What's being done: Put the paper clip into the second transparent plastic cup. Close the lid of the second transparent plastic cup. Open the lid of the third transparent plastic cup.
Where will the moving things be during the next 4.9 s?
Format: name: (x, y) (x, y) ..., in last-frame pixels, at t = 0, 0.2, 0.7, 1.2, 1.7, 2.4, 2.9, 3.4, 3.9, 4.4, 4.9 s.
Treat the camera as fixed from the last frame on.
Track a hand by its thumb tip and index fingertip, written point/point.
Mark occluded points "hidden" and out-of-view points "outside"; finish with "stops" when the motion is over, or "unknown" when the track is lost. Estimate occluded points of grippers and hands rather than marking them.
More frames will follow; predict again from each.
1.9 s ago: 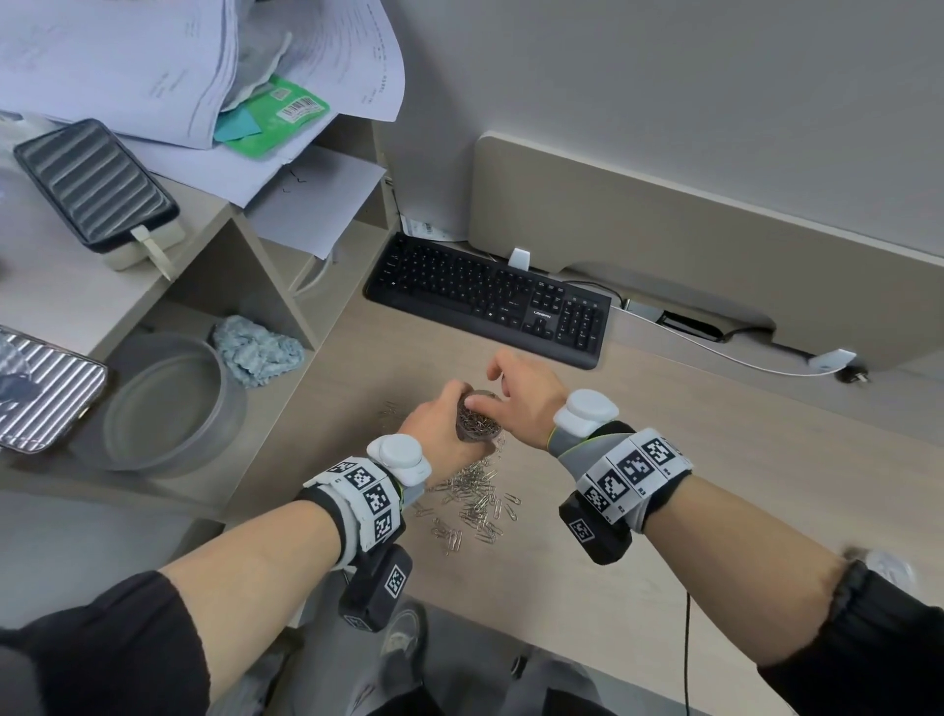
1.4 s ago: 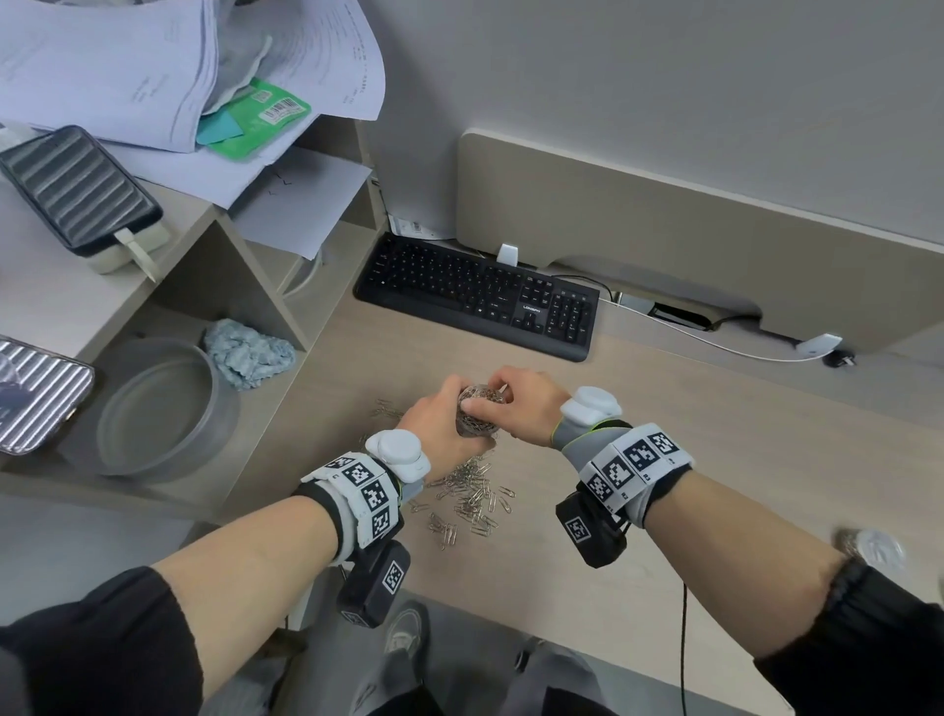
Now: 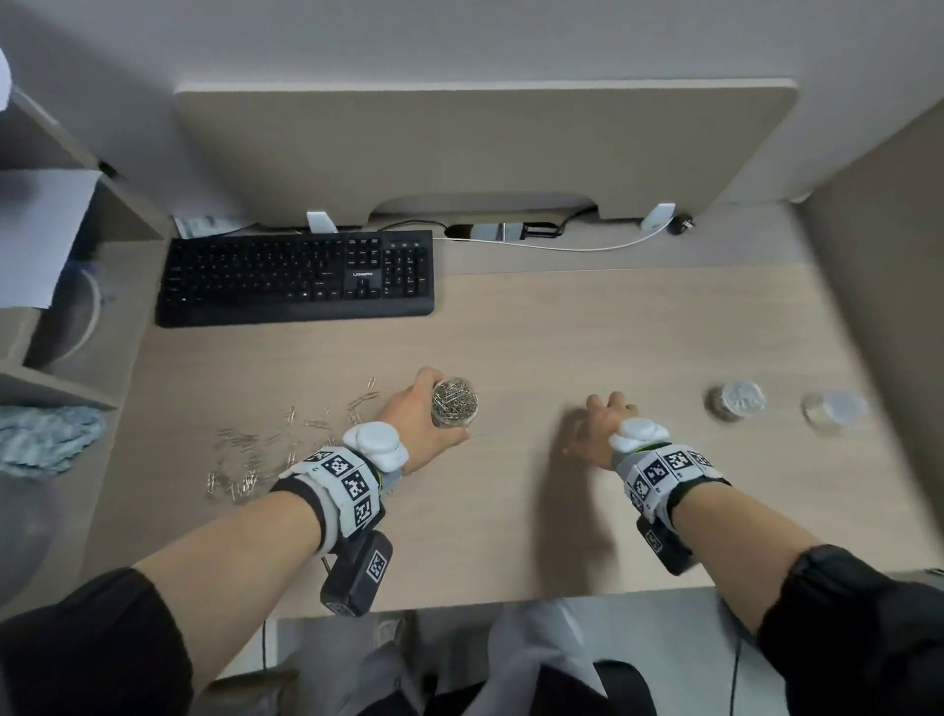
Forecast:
transparent plastic cup: (453, 403) (467, 407) (407, 395) (290, 387) (278, 392) (320, 364) (527, 360) (682, 384) (676, 385) (685, 386) (685, 386)
round clear plastic lid: hidden hidden (470, 341) (292, 370) (280, 383) (318, 353) (532, 353) (687, 382) (680, 383) (689, 383) (689, 383)
transparent plastic cup: (833, 410) (833, 410) (833, 410) (833, 410) (833, 410) (833, 410) (833, 410) (833, 410) (810, 409) (728, 341) (494, 369)
round clear plastic lid: (841, 406) (841, 406) (841, 406) (841, 406) (841, 406) (841, 406) (841, 406) (841, 406) (814, 406) (732, 336) (497, 359)
left hand: (472, 431)/(449, 388) (482, 436)/(460, 392) (427, 423)/(400, 378) (319, 417)/(294, 372) (302, 427)/(284, 388) (348, 400)/(328, 350) (544, 400)/(525, 356) (698, 413)/(677, 370) (670, 409)/(670, 368) (675, 388)/(652, 327) (518, 409)/(497, 362)
right hand: (566, 443)/(593, 417) (598, 420)/(604, 417) (450, 355)/(469, 336) (296, 405)/(292, 348) (297, 414)/(257, 357) (302, 372)/(353, 351) (519, 370)/(554, 363) (783, 382)/(794, 377) (830, 418)/(831, 393) (736, 346)/(744, 319) (485, 372)/(499, 355)

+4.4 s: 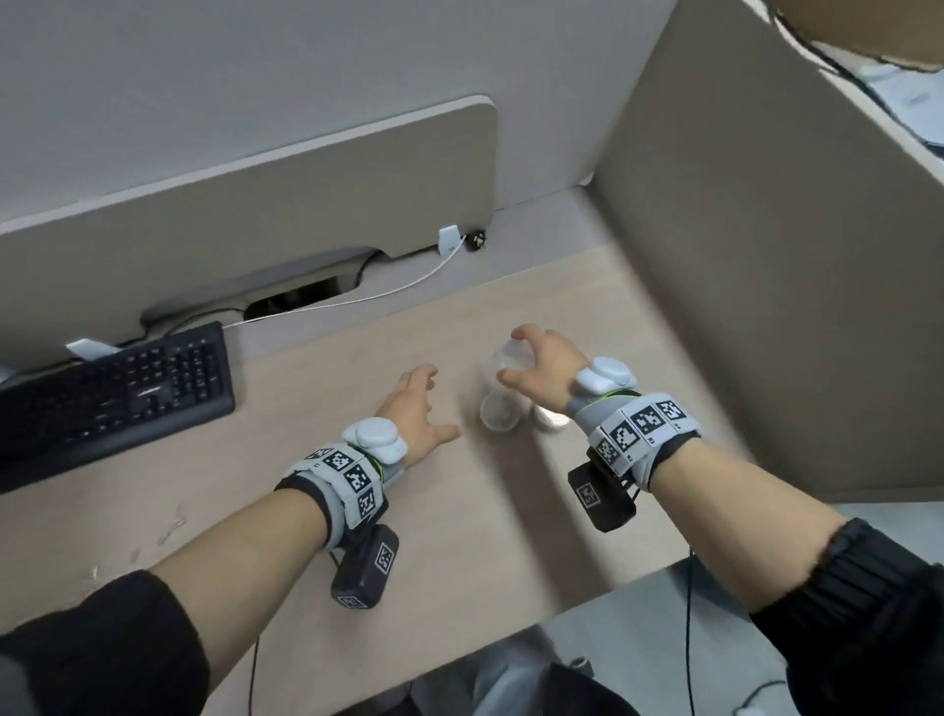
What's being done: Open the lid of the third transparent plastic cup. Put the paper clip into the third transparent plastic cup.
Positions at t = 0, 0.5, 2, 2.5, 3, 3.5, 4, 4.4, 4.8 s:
transparent plastic cup: (513, 360) (254, 478) (16, 692) (6, 715) (24, 706) (56, 685) (109, 613) (100, 611) (83, 619)
round clear plastic lid: (515, 354) (237, 477) (138, 619) stops
bunch of metal paper clips: (170, 626) (170, 626) (170, 626) (170, 626) (170, 626) (133, 612) outside outside outside
left hand: (462, 431)/(434, 371) (265, 526)/(243, 477) outside outside outside outside/(8, 695) (95, 650)/(59, 613) (99, 644)/(51, 620) (75, 657)/(29, 628)
right hand: (499, 375)/(513, 339) (184, 516)/(243, 469) (141, 715)/(158, 703) (111, 648)/(107, 653) (169, 643)/(96, 610) (151, 595)/(141, 586) (73, 617)/(72, 613) (29, 635)/(19, 633) (116, 546)/(104, 551)

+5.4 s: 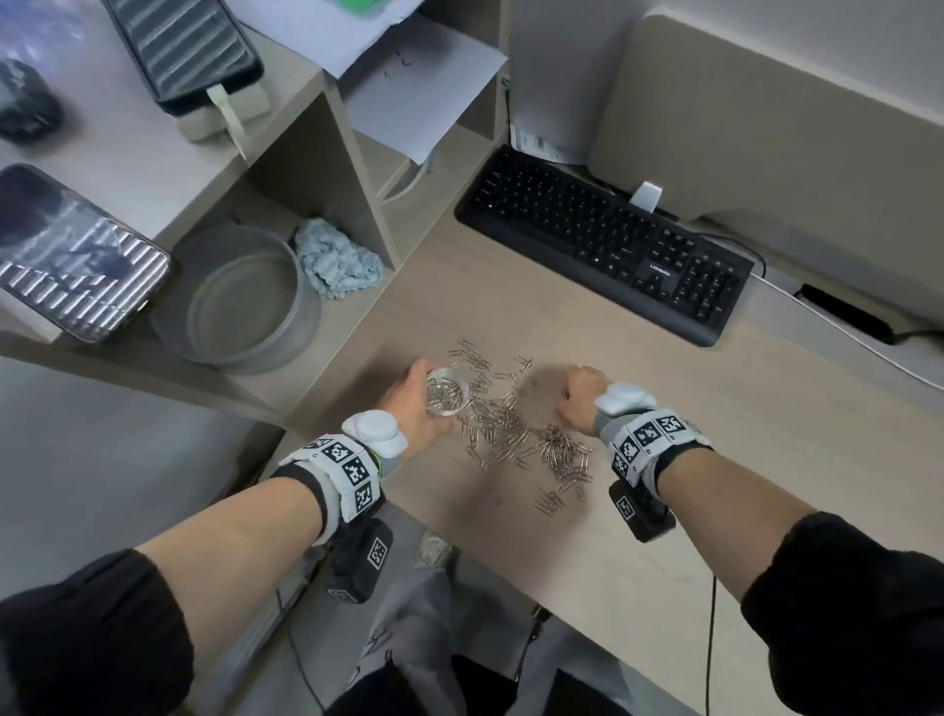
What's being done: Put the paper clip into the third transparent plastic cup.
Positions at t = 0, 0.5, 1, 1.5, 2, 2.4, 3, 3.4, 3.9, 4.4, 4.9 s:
transparent plastic cup: (445, 393) (468, 404) (468, 416) (464, 419) (489, 418) (548, 415) (574, 414) (566, 408) (535, 401) (488, 416) (458, 409)
bunch of metal paper clips: (509, 431) (509, 431) (509, 431) (509, 431) (595, 445) (621, 410) (588, 407) (463, 399) stops
left hand: (456, 423)/(439, 377) (474, 435)/(460, 389) (476, 445)/(460, 401) (474, 448)/(454, 404) (497, 447)/(484, 400) (562, 447)/(551, 395) (589, 448)/(571, 393) (580, 445)/(562, 387) (536, 435)/(536, 387) (492, 445)/(489, 401) (469, 440)/(459, 396)
right hand: (565, 396)/(571, 388) (564, 491)/(556, 498) (586, 443)/(591, 438) (555, 455)/(561, 413) (591, 440)/(582, 434) (605, 420)/(598, 411) (602, 410)/(590, 402) (600, 393)/(586, 392) (639, 445)/(631, 449) (575, 452)/(581, 465) (528, 458)/(527, 460)

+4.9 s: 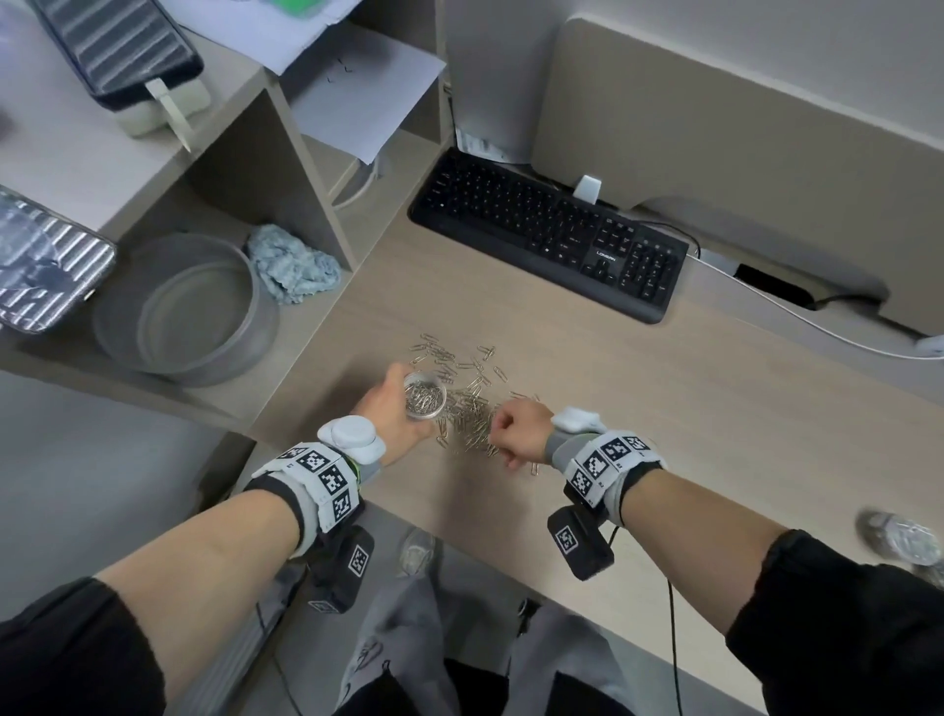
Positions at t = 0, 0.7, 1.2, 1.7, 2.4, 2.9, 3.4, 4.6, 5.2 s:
transparent plastic cup: (423, 396) (382, 401) (361, 403) (361, 401) (345, 404) (334, 408) (346, 407) (369, 403) (393, 410)
bunch of metal paper clips: (470, 413) (470, 413) (470, 413) (470, 413) (402, 358) (423, 362) (443, 406) (485, 424) (485, 424)
left hand: (436, 425)/(423, 383) (402, 430)/(374, 389) (378, 427)/(350, 386) (375, 425)/(349, 387) (365, 429)/(339, 390) (351, 430)/(323, 392) (364, 430)/(335, 391) (385, 429)/(359, 385) (408, 437)/(384, 393)
right hand: (496, 440)/(495, 442) (456, 413)/(449, 387) (473, 444)/(483, 444) (448, 424)/(446, 434) (449, 399)/(437, 411) (412, 341)/(415, 337) (422, 380)/(426, 380) (445, 385)/(436, 358) (476, 383)/(482, 348)

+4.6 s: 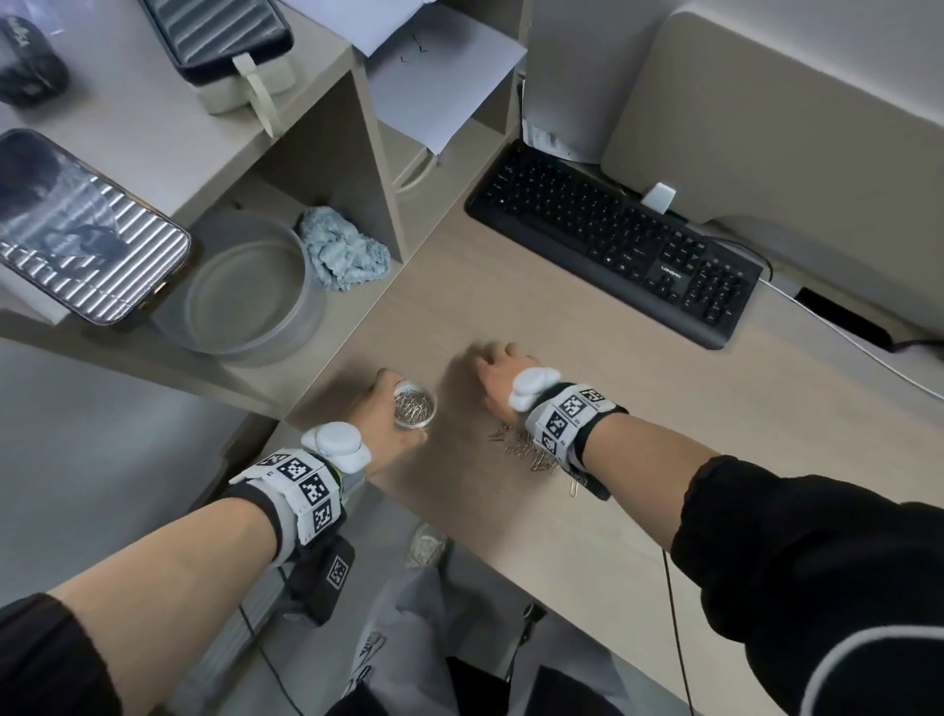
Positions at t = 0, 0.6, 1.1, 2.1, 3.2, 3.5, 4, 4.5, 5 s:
transparent plastic cup: (413, 406) (436, 416) (428, 420) (465, 421) (549, 421) (571, 408) (571, 397) (521, 395) (503, 398)
bunch of metal paper clips: (522, 443) (522, 443) (524, 443) (539, 434) (584, 419) (578, 401) (579, 455) (579, 455) (554, 440)
left hand: (427, 435)/(404, 386) (450, 446)/(428, 397) (440, 449)/(419, 401) (474, 452)/(455, 406) (562, 455)/(543, 390) (580, 437)/(567, 390) (578, 432)/(568, 379) (534, 424)/(511, 380) (518, 426)/(496, 383)
right hand: (489, 393)/(481, 363) (522, 395)/(531, 359) (522, 421)/(516, 403) (547, 452)/(548, 381) (577, 405)/(575, 398) (597, 394)/(581, 387) (614, 371)/(599, 368) (581, 472)/(606, 424) (562, 460)/(604, 430)

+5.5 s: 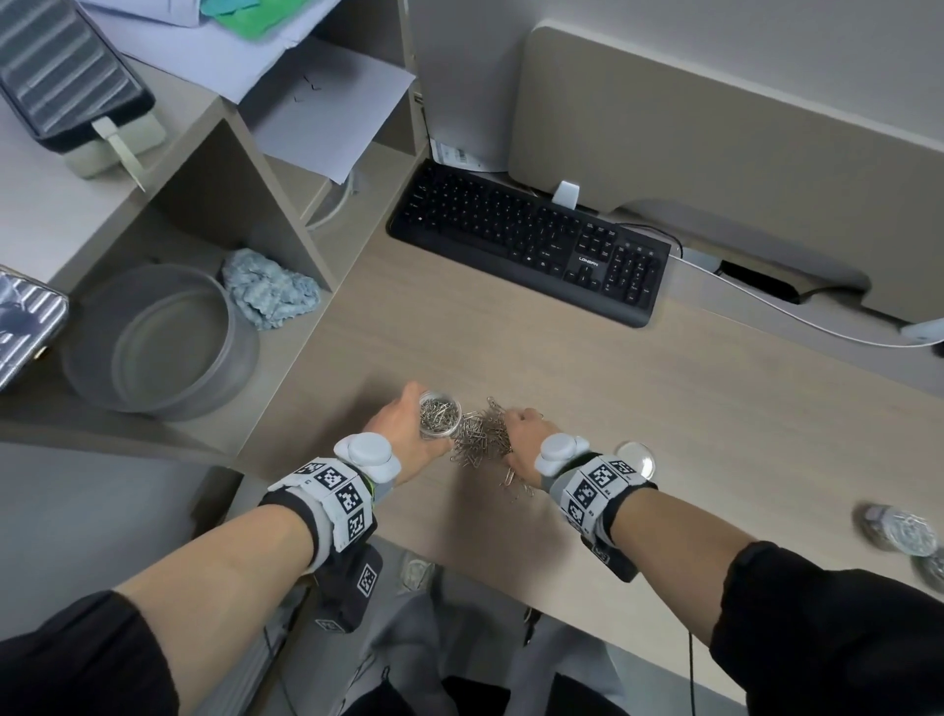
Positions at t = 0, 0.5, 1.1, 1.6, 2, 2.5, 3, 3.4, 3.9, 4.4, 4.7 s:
transparent plastic cup: (438, 416) (461, 425) (510, 422) (495, 420) (478, 423) (407, 421) (405, 428) (441, 428) (499, 419) (492, 419) (468, 417)
bunch of metal paper clips: (485, 434) (527, 441) (515, 414) (497, 416) (517, 461) (517, 461) (460, 426) (507, 442) (506, 414) (496, 421) (515, 467)
left hand: (452, 443)/(429, 402) (475, 453)/(454, 413) (522, 453)/(501, 403) (510, 451)/(490, 408) (489, 450)/(465, 401) (422, 446)/(394, 407) (417, 455)/(391, 410) (452, 455)/(429, 410) (513, 450)/(489, 403) (509, 450)/(484, 405) (479, 447)/(457, 403)
right hand: (511, 452)/(513, 420) (539, 444)/(537, 444) (529, 406)/(524, 403) (520, 398)/(498, 406) (518, 379)/(501, 383) (467, 443)/(505, 401) (491, 433)/(486, 406) (513, 438)/(517, 433) (518, 409)/(507, 405) (516, 400)/(494, 405) (551, 404)/(538, 410)

